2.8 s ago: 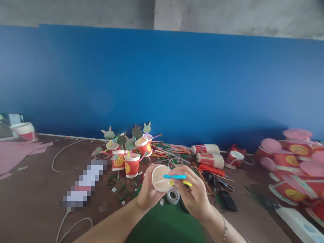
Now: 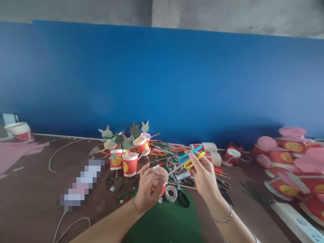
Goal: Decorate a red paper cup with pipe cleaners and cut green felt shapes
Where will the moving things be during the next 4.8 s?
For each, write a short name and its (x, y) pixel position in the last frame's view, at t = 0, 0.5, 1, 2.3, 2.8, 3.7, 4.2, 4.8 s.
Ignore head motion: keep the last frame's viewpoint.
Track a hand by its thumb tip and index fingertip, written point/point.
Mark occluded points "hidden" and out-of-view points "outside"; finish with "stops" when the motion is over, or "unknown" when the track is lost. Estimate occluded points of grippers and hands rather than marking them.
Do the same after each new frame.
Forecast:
blue and yellow straw bundle: (186, 161) (175, 171) (164, 165) (160, 159) (161, 160) (162, 156) (166, 160) (166, 160)
black scissors: (181, 194) (181, 194) (181, 194) (184, 197) (180, 196) (193, 169) (187, 171) (189, 168)
left hand: (161, 180)/(164, 181) (165, 170)/(169, 161) (173, 161)/(173, 161) (166, 152)/(170, 157) (168, 153)/(173, 160) (169, 156)/(169, 162) (171, 160)/(169, 169) (169, 161)/(166, 172)
right hand: (190, 154)/(187, 154) (178, 161)/(172, 162) (181, 158)/(173, 159) (188, 212)/(179, 198) (184, 213)/(176, 201) (188, 176)/(185, 163) (181, 177)/(179, 164) (183, 178)/(180, 168)

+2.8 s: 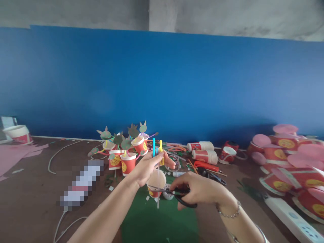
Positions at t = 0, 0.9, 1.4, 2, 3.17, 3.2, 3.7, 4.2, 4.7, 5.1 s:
red paper cup: (156, 184) (156, 184) (156, 184) (156, 184) (156, 184) (156, 184) (156, 184) (156, 184) (157, 185) (164, 176)
blue and yellow straw bundle: (157, 159) (159, 155) (162, 159) (162, 159) (162, 164) (162, 164) (169, 169) (171, 172) (166, 170) (167, 171)
black scissors: (176, 193) (188, 167) (182, 169) (185, 166) (183, 185) (183, 185) (184, 188) stops
left hand: (164, 152)/(168, 158) (165, 155)/(165, 161) (167, 159)/(166, 168) (165, 159)/(162, 170) (172, 160)/(173, 162) (172, 160)/(174, 163) (181, 175)/(175, 179) (184, 186)/(177, 188) (156, 203)/(163, 165) (164, 183)/(171, 172)
right hand: (180, 209)/(173, 198) (184, 173)/(181, 162) (176, 175)/(175, 163) (178, 176)/(176, 167) (186, 185)/(178, 178) (186, 185)/(178, 178) (169, 166)/(174, 174) (171, 169)/(174, 177) (168, 171)/(165, 171) (170, 173)/(163, 171)

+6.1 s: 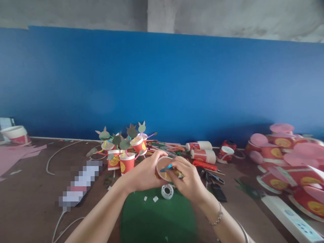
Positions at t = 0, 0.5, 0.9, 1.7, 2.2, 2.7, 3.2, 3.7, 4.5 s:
blue and yellow straw bundle: (168, 169) (176, 164) (175, 162) (171, 160) (173, 163) stops
left hand: (169, 184)/(169, 158) (173, 185)/(175, 159) (175, 180)/(173, 156) (174, 176)/(170, 155) (177, 184)/(174, 162) (176, 181)/(172, 160) (174, 178)/(171, 162) stops
right hand: (170, 170)/(167, 171) (177, 162)/(179, 161) (188, 152)/(178, 150) (180, 155)/(177, 153) (176, 160)/(176, 160) (177, 158)/(178, 160) (176, 159)/(177, 161) (175, 161)/(175, 164) (177, 159)/(178, 162)

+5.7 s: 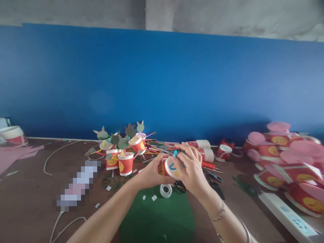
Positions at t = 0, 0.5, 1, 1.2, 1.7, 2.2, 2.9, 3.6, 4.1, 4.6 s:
red paper cup: (170, 168) (170, 171) (169, 170) (168, 170) (169, 173) (170, 174) (168, 174) (167, 174) (167, 172) (168, 172)
left hand: (177, 183)/(174, 160) (179, 187)/(176, 161) (177, 186)/(175, 159) (177, 186)/(174, 161) (179, 191)/(175, 168) (179, 193)/(177, 170) (175, 195)/(175, 173) (173, 193)/(172, 174) (173, 191)/(172, 171) (174, 191)/(173, 165)
right hand: (175, 159)/(174, 163) (177, 167)/(172, 167) (180, 170)/(170, 168) (179, 169)/(169, 167) (178, 172)/(172, 177) (172, 167)/(166, 169) (172, 170)/(165, 174) (171, 168)/(168, 175) (169, 166)/(165, 169) (168, 168)/(164, 168)

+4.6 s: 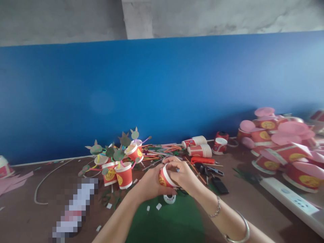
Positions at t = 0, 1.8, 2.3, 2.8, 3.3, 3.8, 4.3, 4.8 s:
red paper cup: (168, 176) hidden (165, 178) (163, 168) (162, 166) (161, 165) (157, 163) (164, 166)
blue and yellow straw bundle: (176, 170) hidden hidden (170, 173) (169, 170) (167, 167) (164, 165) (170, 169)
right hand: (168, 172)/(164, 173) (168, 172)/(163, 178) (172, 176)/(169, 181) (167, 169)/(166, 170) (169, 171)/(161, 166) (169, 174)/(169, 181) (171, 170)/(171, 177) (172, 154)/(170, 159)

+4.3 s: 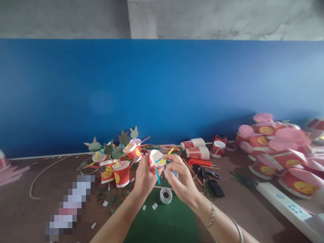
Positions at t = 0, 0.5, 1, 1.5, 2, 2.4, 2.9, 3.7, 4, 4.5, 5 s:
red paper cup: (155, 163) (162, 166) (163, 169) (164, 170) (163, 168) (163, 169) (164, 171) (165, 172) (165, 173) stops
blue and yellow straw bundle: (161, 165) (168, 169) (167, 174) (169, 175) (167, 171) (167, 172) (168, 175) (172, 178) stops
left hand: (158, 166)/(153, 154) (160, 174)/(158, 157) (161, 176)/(161, 160) (160, 178)/(163, 161) (157, 176)/(159, 159) (158, 176)/(160, 160) (160, 179)/(162, 162) (162, 180)/(164, 163) (162, 181)/(165, 164) (162, 183)/(166, 164) (164, 183)/(167, 165)
right hand: (169, 170)/(168, 177) (171, 155)/(168, 159) (170, 167)/(165, 172) (169, 166)/(169, 173) (171, 162)/(167, 165) (169, 162)/(168, 169) (167, 164)/(167, 166) (170, 164)/(170, 170) (171, 166)/(170, 170) (173, 165)/(170, 165) (172, 164)/(170, 165)

